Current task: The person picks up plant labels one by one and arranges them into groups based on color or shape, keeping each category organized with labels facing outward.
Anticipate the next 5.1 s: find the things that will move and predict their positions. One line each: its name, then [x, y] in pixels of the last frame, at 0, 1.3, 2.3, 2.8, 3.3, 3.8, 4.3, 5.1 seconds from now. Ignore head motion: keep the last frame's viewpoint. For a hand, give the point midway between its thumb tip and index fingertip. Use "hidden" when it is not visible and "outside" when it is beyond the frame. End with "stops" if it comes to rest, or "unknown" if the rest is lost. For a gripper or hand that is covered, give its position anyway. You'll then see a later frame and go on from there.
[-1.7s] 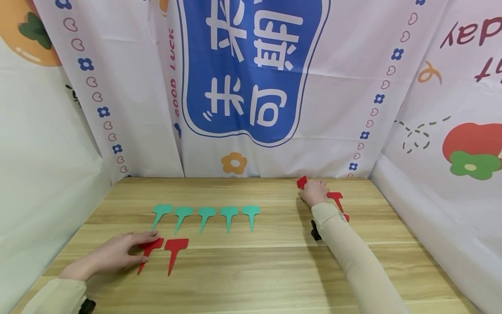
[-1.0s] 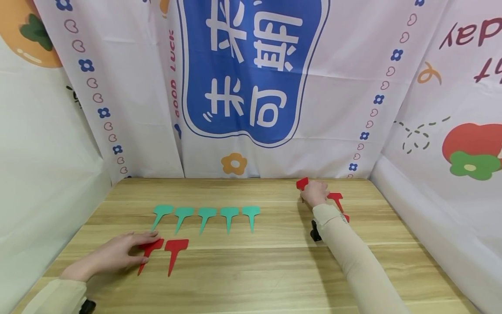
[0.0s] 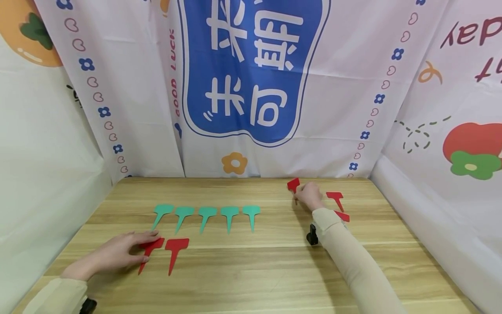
red T-shaped plant label: [294, 187] [279, 196] [267, 207] [260, 213] [249, 218] [239, 222] [229, 228] [213, 235]
right hand: [291, 197] [276, 206] [266, 218] [258, 223] [248, 229] [239, 233] [228, 239] [214, 247]

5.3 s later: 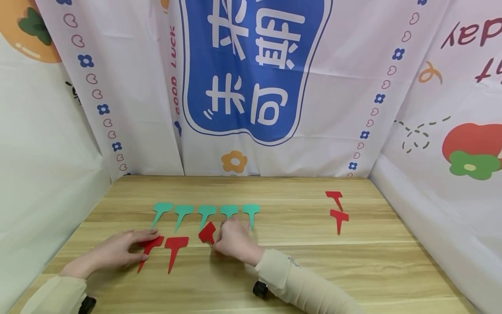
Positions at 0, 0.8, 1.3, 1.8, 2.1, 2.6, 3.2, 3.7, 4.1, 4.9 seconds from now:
red T-shaped plant label: [209, 235] [207, 239] [205, 241] [204, 243] stops
right hand: [210, 248] [207, 252] [206, 255] [202, 254] [201, 253] [202, 253] [205, 233] [220, 219] [237, 211] [266, 203]

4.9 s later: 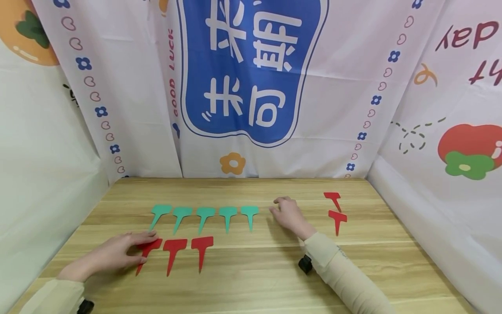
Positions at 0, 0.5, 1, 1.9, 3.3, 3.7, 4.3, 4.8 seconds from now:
right hand: [265, 204] [285, 204] [299, 206] [328, 219] [336, 225] [335, 225] [333, 223] [330, 223]

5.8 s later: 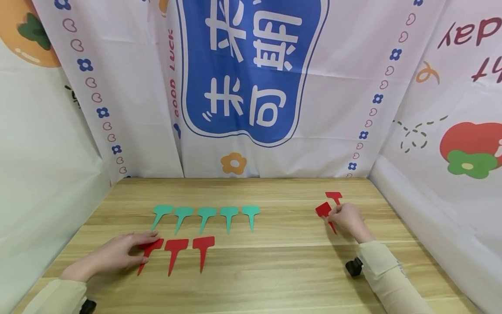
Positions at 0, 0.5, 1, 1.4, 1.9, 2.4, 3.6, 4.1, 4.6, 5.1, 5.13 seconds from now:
red T-shaped plant label: [325, 214] [316, 213] [304, 213] [298, 216] [290, 219] [281, 226] [262, 234] [254, 236] [245, 239] [238, 241] [238, 241]
right hand: [322, 218] [313, 218] [300, 219] [293, 221] [288, 225] [281, 231] [261, 240] [253, 242] [243, 244] [236, 245] [236, 245]

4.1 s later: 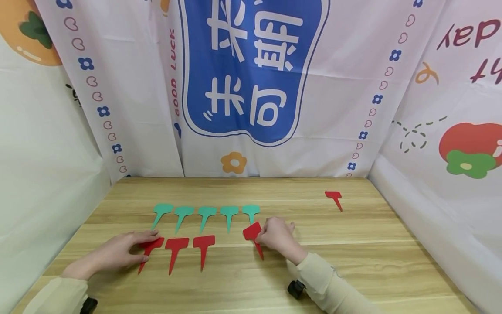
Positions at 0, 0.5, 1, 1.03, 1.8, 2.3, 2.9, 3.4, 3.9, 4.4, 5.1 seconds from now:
red T-shaped plant label: [254, 235] [245, 238] [239, 240] [238, 240] [234, 243] stops
right hand: [253, 241] [244, 243] [236, 244] [236, 244] [234, 248] [232, 246] [237, 230] [253, 217] [271, 210] [288, 206] [312, 198]

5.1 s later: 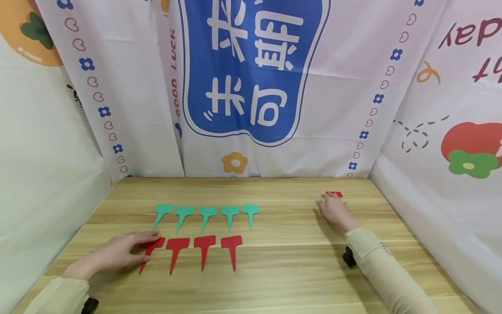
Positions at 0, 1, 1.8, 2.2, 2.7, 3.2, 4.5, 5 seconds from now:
right hand: [312, 198] [330, 199] [332, 204] [334, 203] [335, 204] [335, 204] [332, 204] [327, 205]

